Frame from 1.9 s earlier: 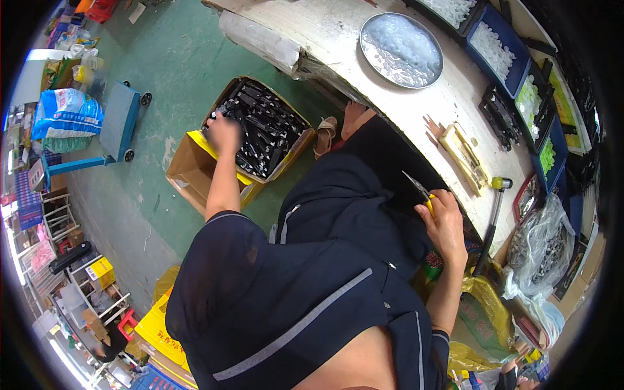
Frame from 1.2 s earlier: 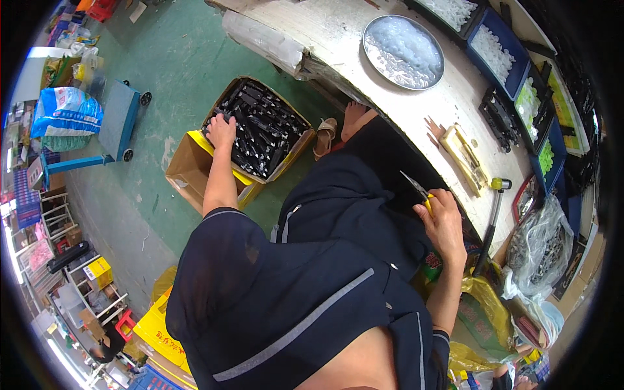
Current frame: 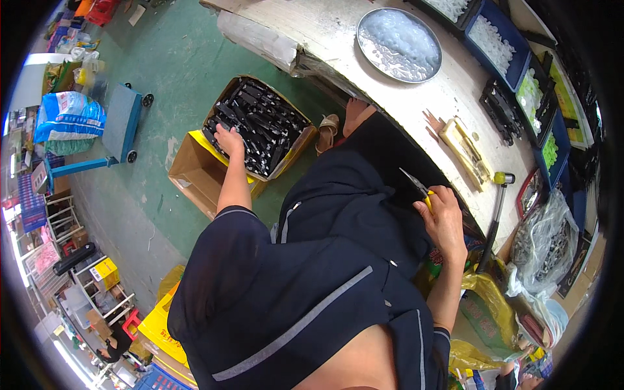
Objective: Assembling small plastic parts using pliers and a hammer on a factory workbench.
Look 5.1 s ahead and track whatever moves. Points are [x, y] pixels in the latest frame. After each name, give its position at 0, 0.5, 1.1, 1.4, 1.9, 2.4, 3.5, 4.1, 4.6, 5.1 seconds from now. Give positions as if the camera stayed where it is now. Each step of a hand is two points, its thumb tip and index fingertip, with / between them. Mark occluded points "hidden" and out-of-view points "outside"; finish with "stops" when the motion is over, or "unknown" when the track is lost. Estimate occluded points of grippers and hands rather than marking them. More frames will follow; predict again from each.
yellow-handled needle-nose pliers: [426, 194] [427, 194] [435, 197] [441, 194] [475, 200] [484, 178] [448, 201] [462, 202] [477, 208] [482, 178]
black utility knife body: hidden hidden hidden hidden [493, 120] [468, 137] hidden hidden hidden hidden
black utility knife body: hidden hidden hidden hidden hidden [497, 124] [497, 124] [497, 124] [499, 116] [470, 138]
left hand: [232, 128]/[220, 126] [229, 129]/[229, 117] [241, 113]/[241, 106] [453, 94]/[456, 83] [503, 122]/[509, 120] [478, 145]/[480, 135] [349, 154]/[352, 145] [478, 132]/[482, 123] [492, 114]/[498, 106] [477, 147]/[478, 138]

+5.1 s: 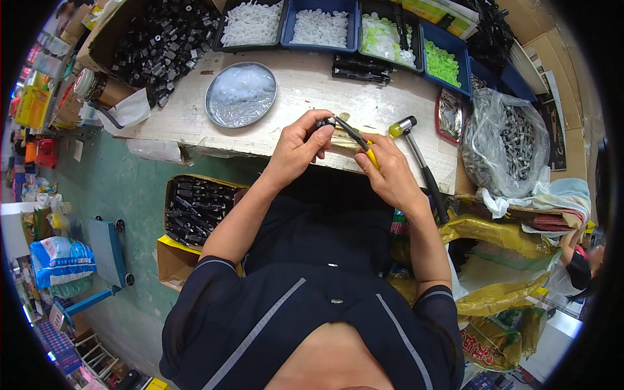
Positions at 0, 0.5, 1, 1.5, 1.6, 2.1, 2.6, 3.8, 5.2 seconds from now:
yellow-handled needle-nose pliers: [366, 146] [361, 158] [342, 181] [341, 188] [344, 190] [347, 186] [360, 185] [355, 167] [362, 173]
black utility knife body: [321, 127] [315, 138] [288, 191] [203, 198] hidden hidden hidden hidden hidden
black utility knife body: [361, 75] [361, 75] [361, 75] [361, 75] [361, 75] [361, 75] [344, 77] [296, 168] hidden
black utility knife body: [363, 67] [363, 67] [363, 67] [363, 67] [363, 67] [363, 67] [339, 68] [335, 93] [335, 94]
left hand: [330, 128]/[334, 119] [329, 141]/[330, 131] [298, 179]/[307, 181] [218, 204]/[219, 196] [222, 207]/[224, 198] [324, 103]/[319, 101] [358, 82]/[359, 77] [316, 145]/[320, 154] [338, 97]/[325, 91]
right hand: [359, 158]/[365, 146] [355, 170]/[364, 166] [344, 195]/[352, 187] [343, 202]/[348, 191] [346, 203]/[351, 191] [347, 201]/[354, 192] [358, 195]/[365, 186] [352, 182]/[365, 178] [360, 188]/[367, 177]

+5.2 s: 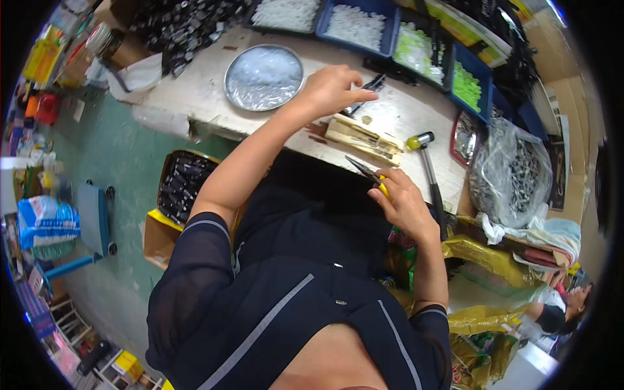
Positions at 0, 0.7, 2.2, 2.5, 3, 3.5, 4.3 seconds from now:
yellow-handled needle-nose pliers: [377, 179] [389, 144] [369, 184] [367, 182] [393, 184] [406, 157] [389, 154]
black utility knife body: [364, 95] [344, 114] hidden hidden hidden hidden hidden
black utility knife body: [391, 71] [391, 71] [391, 71] [391, 71] [382, 73] [362, 85] [348, 126]
left hand: [368, 99]/[356, 90] [361, 116]/[364, 111] [247, 177]/[247, 174] [345, 127]/[343, 125] [400, 90]/[400, 86] [369, 88]/[372, 76] [363, 130]/[364, 117]
right hand: [373, 193]/[382, 184] [381, 157]/[387, 146] [367, 200]/[373, 190] [364, 198]/[373, 189] [388, 198]/[398, 192] [399, 169]/[406, 161] [380, 162]/[385, 156]

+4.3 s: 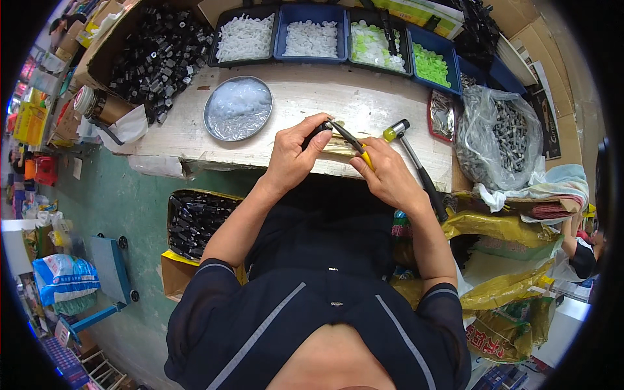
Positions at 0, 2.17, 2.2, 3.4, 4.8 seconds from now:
yellow-handled needle-nose pliers: [362, 150] [359, 159] stops
black utility knife body: hidden [176, 213] [177, 213] [185, 239] hidden
left hand: [329, 135]/[329, 123] [182, 224]/[175, 222] [181, 225]/[174, 222] [180, 250]/[176, 246] [186, 211]/[182, 206]

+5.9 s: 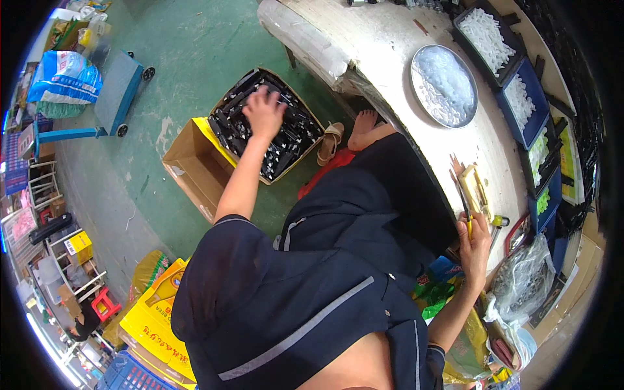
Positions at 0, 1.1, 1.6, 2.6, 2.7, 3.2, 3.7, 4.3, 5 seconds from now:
yellow-handled needle-nose pliers: [469, 220] [467, 221] [468, 225] [493, 251] [492, 251] [490, 250] [488, 249] [490, 248] [497, 259]
left hand: [284, 107]/[277, 95] [291, 117]/[272, 104] [259, 121]/[236, 119] [255, 108]/[236, 97] [259, 98]/[240, 87] [263, 98]/[247, 83] [271, 117]/[255, 105] [270, 138]/[250, 129] [241, 128]/[236, 121]
right hand: [461, 223]/[466, 223] [461, 225]/[465, 225] [461, 226]/[465, 227] [488, 250]/[490, 249] [488, 251]/[490, 250] [485, 249]/[487, 248] [484, 249]/[486, 248] [486, 247]/[488, 246] [494, 257]/[497, 259]

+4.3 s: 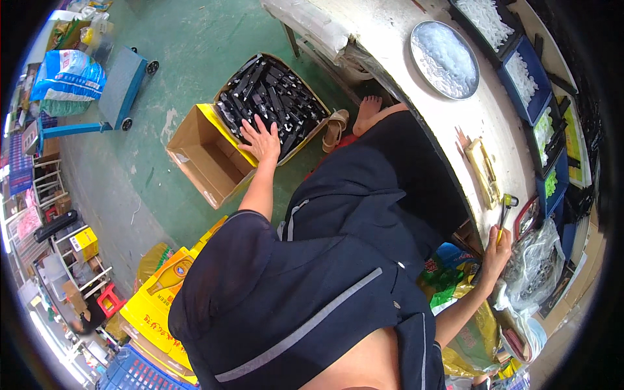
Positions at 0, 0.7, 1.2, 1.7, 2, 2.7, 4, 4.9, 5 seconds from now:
yellow-handled needle-nose pliers: [500, 230] [507, 243] [500, 241] [500, 228] stops
left hand: [274, 125]/[254, 116] [245, 115]/[240, 108] [242, 126]/[240, 120] [262, 111]/[263, 105] [242, 105]/[236, 96] [336, 14]/[340, 5] [343, 23]/[342, 19] [346, 16]/[346, 11] [348, 14]/[349, 10]
right hand: [496, 229]/[497, 229] [504, 241]/[507, 244] [504, 241]/[507, 244] [432, 201]/[438, 191] [399, 181]/[399, 178] unknown

